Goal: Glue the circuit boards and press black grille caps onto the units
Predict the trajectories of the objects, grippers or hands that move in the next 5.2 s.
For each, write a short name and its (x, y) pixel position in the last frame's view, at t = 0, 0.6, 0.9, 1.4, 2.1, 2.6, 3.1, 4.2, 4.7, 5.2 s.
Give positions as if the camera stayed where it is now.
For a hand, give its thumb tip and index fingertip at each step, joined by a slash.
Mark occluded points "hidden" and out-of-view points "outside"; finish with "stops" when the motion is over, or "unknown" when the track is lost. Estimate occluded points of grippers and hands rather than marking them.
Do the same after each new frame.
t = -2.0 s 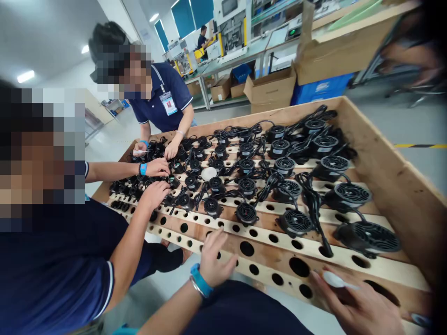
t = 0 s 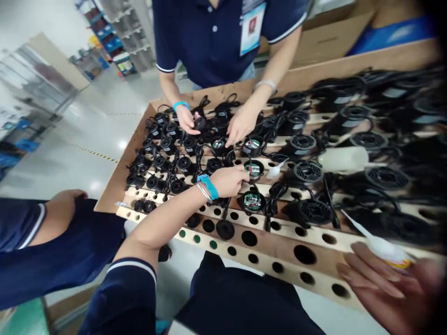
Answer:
white glue bottle with long nozzle: (386, 251) (299, 230) (285, 224) (282, 219) (279, 218) (278, 219) (279, 219) (287, 225) (329, 233) (310, 171)
left hand: (240, 181)/(251, 184) (241, 186)/(248, 190) (243, 186)/(249, 190) (243, 185)/(247, 189) (244, 185)/(249, 189) (244, 185)/(248, 189) (242, 186)/(248, 189) (241, 183)/(248, 189) (243, 186)/(253, 181) (230, 236)/(235, 222)
right hand: (400, 246)/(388, 276) (299, 226)/(293, 241) (280, 220)/(279, 231) (276, 214)/(279, 227) (271, 214)/(277, 221) (271, 214)/(275, 222) (271, 213)/(277, 222) (278, 219)/(280, 229) (333, 235)/(327, 252) (301, 177)/(314, 196)

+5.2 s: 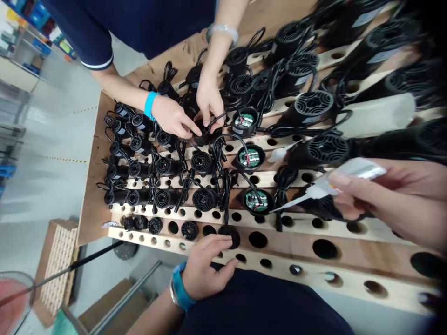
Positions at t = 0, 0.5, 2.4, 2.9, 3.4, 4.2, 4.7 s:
white glue bottle with long nozzle: (349, 177) (304, 178) outside outside stops
round black grille cap: hidden hidden (232, 251) (268, 291) (281, 257) (272, 276) (267, 267)
left hand: (236, 261)/(238, 244) (240, 257)/(240, 238) (246, 271)/(232, 237) (267, 317)/(276, 286) (320, 302)/(274, 243) (300, 296)/(257, 255) (298, 286)/(254, 248)
right hand: (324, 176)/(343, 195) (291, 190)/(295, 193) outside (262, 292)/(255, 267) (288, 261)/(271, 248) (257, 195)/(255, 190) (259, 195)/(260, 194)

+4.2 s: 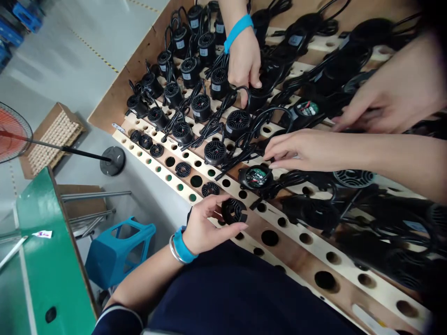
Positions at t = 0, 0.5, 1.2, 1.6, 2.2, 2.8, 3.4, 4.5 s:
round black grille cap: (234, 212) (236, 205) (256, 182) (263, 178) (269, 173) (270, 172) (259, 173) (256, 171)
left hand: (246, 227)/(233, 198) (251, 221)/(236, 192) (268, 197)/(245, 176) (278, 185)/(251, 174) (282, 178)/(255, 169) (275, 178)/(257, 169) (257, 196)/(257, 171) (240, 195)/(255, 172)
right hand: (270, 161)/(266, 163) (271, 164)/(269, 166) (269, 162)/(276, 163) (272, 162)/(279, 163) (272, 162)/(278, 163) (282, 177)/(273, 174) (274, 187)/(268, 170) (248, 194)/(253, 178)

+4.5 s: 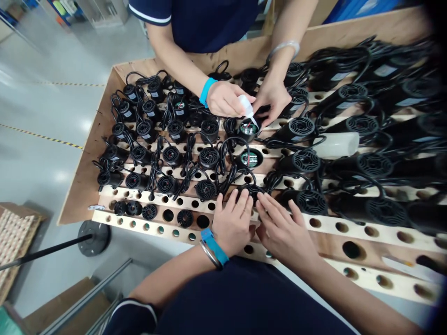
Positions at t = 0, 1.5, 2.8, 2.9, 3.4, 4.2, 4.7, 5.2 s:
white glue bottle with long nozzle: (418, 271) (418, 271) (433, 270) (432, 269) outside outside outside (370, 208)
round black grille cap: (251, 195) (250, 186) (248, 192) (248, 192) (250, 194) stops
left hand: (253, 223)/(251, 197) (253, 212)/(253, 194) (255, 217)/(253, 194) (255, 217)/(253, 194) (263, 216)/(259, 195) (275, 235)/(265, 196) (293, 235)/(267, 194) (234, 145)/(247, 139)
right hand: (259, 220)/(253, 202) (254, 210)/(250, 195) (399, 258)/(425, 270) (399, 257)/(418, 269) outside (423, 237)/(425, 232) (408, 238)/(399, 231) unknown

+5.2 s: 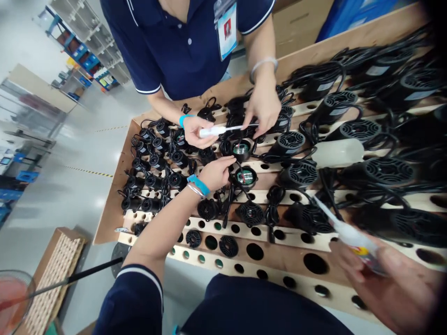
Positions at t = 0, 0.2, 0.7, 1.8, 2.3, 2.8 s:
white glue bottle with long nozzle: (347, 225) (318, 216) (283, 195) (271, 187) (265, 187) (273, 189)
left hand: (226, 169)/(238, 162) (226, 167)/(234, 165) (223, 172)/(229, 170) stops

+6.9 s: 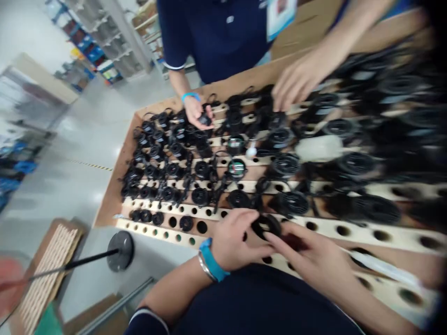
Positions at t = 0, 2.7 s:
round black grille cap: (266, 226) (223, 193)
left hand: (275, 245)/(259, 213) (237, 197)/(221, 182)

